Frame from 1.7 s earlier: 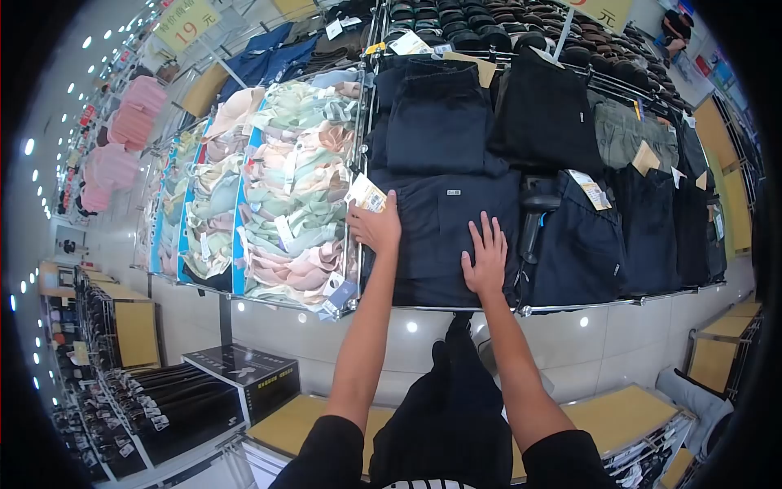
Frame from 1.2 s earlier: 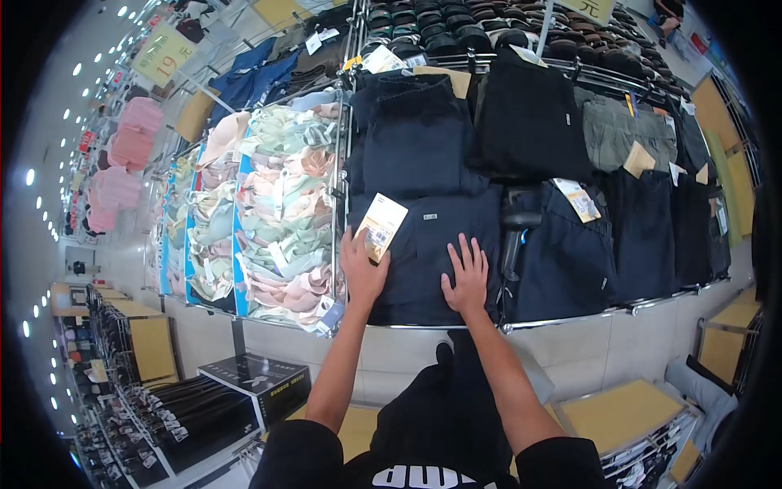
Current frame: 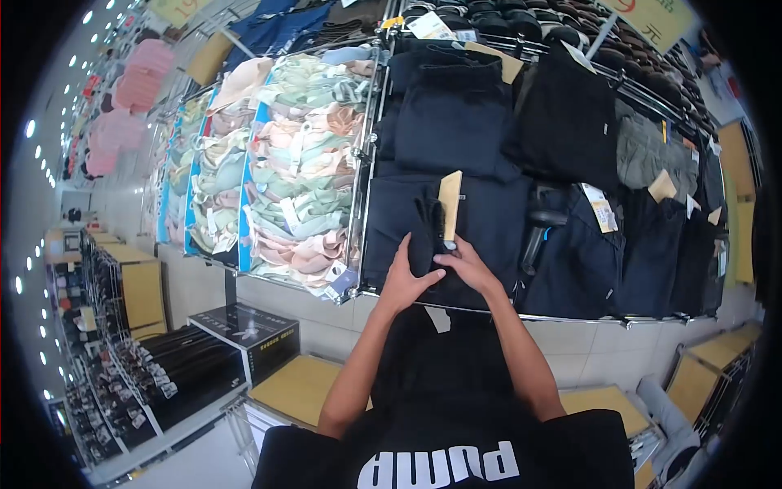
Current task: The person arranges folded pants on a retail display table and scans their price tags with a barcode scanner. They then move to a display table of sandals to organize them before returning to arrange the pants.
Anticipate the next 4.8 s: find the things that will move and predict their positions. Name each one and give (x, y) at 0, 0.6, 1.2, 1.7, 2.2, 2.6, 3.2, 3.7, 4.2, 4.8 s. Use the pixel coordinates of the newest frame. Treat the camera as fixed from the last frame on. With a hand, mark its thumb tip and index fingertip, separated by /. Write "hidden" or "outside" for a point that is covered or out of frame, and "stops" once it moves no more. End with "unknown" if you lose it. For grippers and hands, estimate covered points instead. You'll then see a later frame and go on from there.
folded navy pants with hang tag: (450, 238) (426, 234) (428, 242) (445, 242) (460, 246) (441, 237) (441, 236) (418, 236) (305, 223) (438, 228)
left hand: (438, 271)/(406, 236) (395, 265)/(386, 242) (398, 268)/(384, 248) (445, 300)/(448, 260) (444, 278)/(426, 254) (389, 248)/(373, 237) (395, 258)/(378, 241) (372, 275)/(366, 248) (320, 271)/(319, 248) (387, 251)/(379, 232)
right hand: (435, 258)/(436, 236) (446, 251)/(449, 243) (446, 267)/(452, 258) (473, 269)/(457, 260) (449, 300)/(450, 268) (499, 269)/(517, 251) (497, 258)/(523, 245) (465, 272)/(484, 250) (416, 343)/(420, 322) (491, 274)/(512, 263)

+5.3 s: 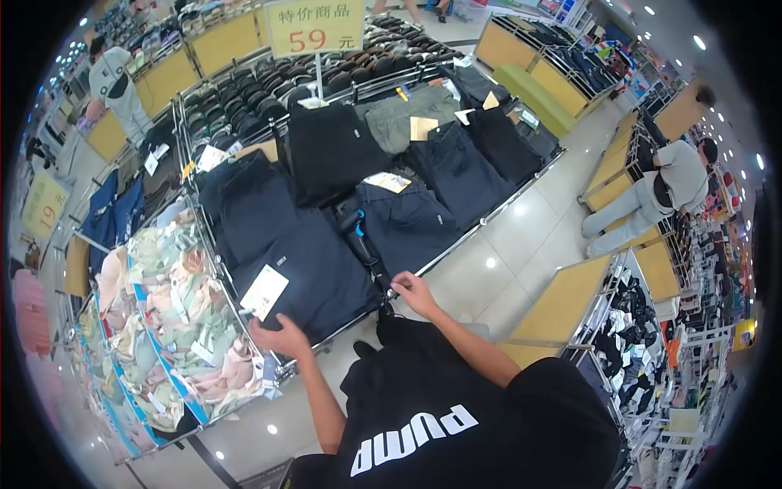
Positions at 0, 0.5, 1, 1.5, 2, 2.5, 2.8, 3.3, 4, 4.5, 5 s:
black and blue barcode scanner: (354, 229) (355, 225) (482, 221) (416, 242) (516, 164) (567, 174) (581, 163) (564, 137) (535, 130) (535, 132) (532, 136)
left hand: (280, 315)/(260, 316) (370, 235)/(347, 234) (482, 230)/(467, 216) (429, 245)/(421, 251) (521, 170)/(514, 170) (533, 181)/(528, 178) (531, 184)/(522, 183) (533, 181)/(525, 181) (549, 149)/(542, 151) stops
right hand: (393, 285)/(395, 283) (475, 288)/(473, 287) (514, 216)/(509, 216) (521, 221)/(515, 226) (523, 184)/(512, 176) (571, 189)/(565, 180) (586, 178)/(578, 169) (572, 149)/(563, 140) (544, 139)/(530, 131) stops

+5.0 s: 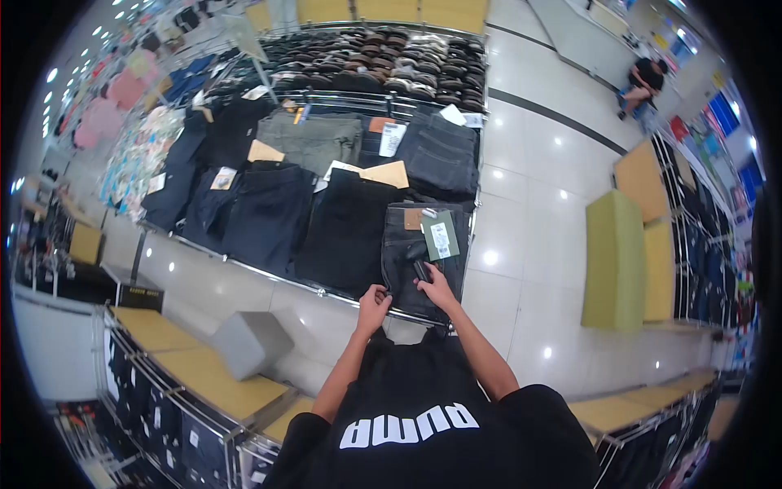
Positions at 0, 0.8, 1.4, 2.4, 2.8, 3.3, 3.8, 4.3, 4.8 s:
black and blue barcode scanner: (419, 263) (395, 240) (402, 255) (400, 260) (402, 260) (402, 259) (385, 266) (327, 270) (333, 255)
left hand: (392, 297)/(386, 291) (406, 244)/(407, 248) (417, 265)/(407, 264) (413, 273)/(408, 275) (414, 273)/(406, 275) (413, 274)/(405, 275) (402, 277)/(397, 275) (340, 275)/(337, 268) (343, 264)/(341, 258)
right hand: (418, 286)/(423, 262) (444, 268)/(467, 248) (437, 280)/(465, 247) (444, 264)/(462, 240) (444, 263)/(459, 240) (447, 263)/(460, 240) (446, 263)/(463, 247) (447, 263)/(469, 250) (447, 269)/(470, 263)

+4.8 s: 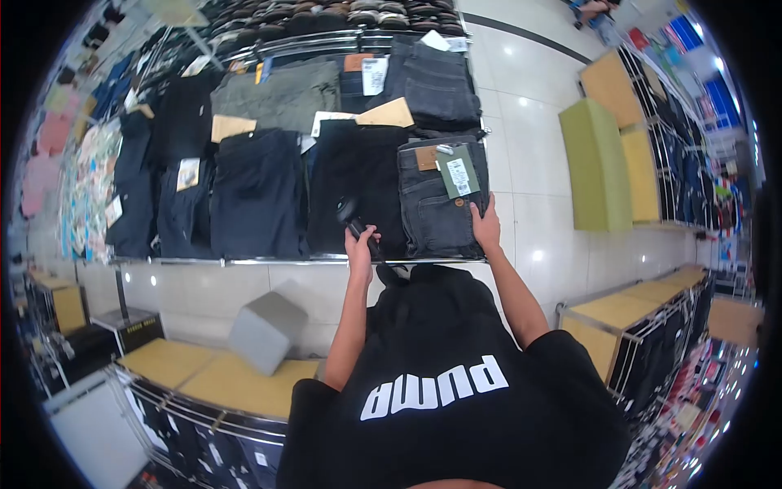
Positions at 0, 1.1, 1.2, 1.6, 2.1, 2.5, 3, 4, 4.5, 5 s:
black and blue barcode scanner: (353, 220) (489, 202) (492, 195) (497, 160) (478, 114) (462, 95) (487, 23) outside outside outside
left hand: (369, 227)/(363, 220) (512, 198)/(513, 195) (513, 191)/(511, 188) (507, 159)/(494, 156) (496, 116)/(482, 112) (481, 92)/(467, 90) (504, 26)/(497, 26) outside outside outside
right hand: (473, 204)/(492, 193) (483, 211)/(479, 211) (498, 207)/(490, 211) (525, 180)/(513, 175) (507, 134)/(498, 127) (492, 111)/(484, 104) (504, 36)/(501, 30) outside outside outside

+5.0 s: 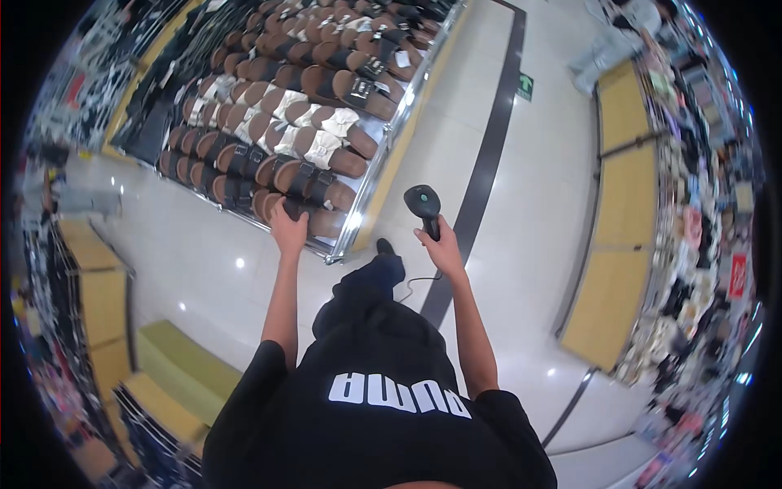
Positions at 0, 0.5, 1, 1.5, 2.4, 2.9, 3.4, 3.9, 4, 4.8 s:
black and blue barcode scanner: (426, 209) (352, 81) (287, 91) (293, 96) stops
black two-strap sandal with brown sole: (303, 216) (300, 217) (308, 228) (305, 225) (295, 222) (285, 213) (292, 218) stops
black two-strap sandal with brown sole: (313, 185) (307, 182) (322, 184) (316, 184) (306, 185) (297, 178) stops
black two-strap sandal with brown sole: (237, 193) (237, 193) (237, 193) (237, 193) (253, 201) (242, 197) (241, 194) (241, 194) (241, 193) (252, 199)
black two-strap sandal with brown sole: (243, 161) (243, 161) (243, 161) (270, 167) (256, 166) (258, 165) (256, 160) (256, 160) (255, 161) (264, 169)
left hand: (307, 213)/(284, 197) (313, 194)/(288, 188) (333, 198)/(318, 200) (333, 194)/(316, 201) (315, 190)/(303, 200) (293, 182)/(282, 191) (301, 186)/(288, 192) (293, 188)/(281, 192) (262, 190)/(252, 192) (256, 202)/(254, 206)
right hand: (417, 231)/(426, 221) (361, 99)/(361, 79) (301, 103)/(288, 82) (274, 180)/(258, 177) (263, 198)/(252, 185) (254, 191)/(250, 186) (306, 180)/(287, 174) (291, 173)/(269, 161) (268, 164)/(250, 146) (263, 162)/(248, 165)

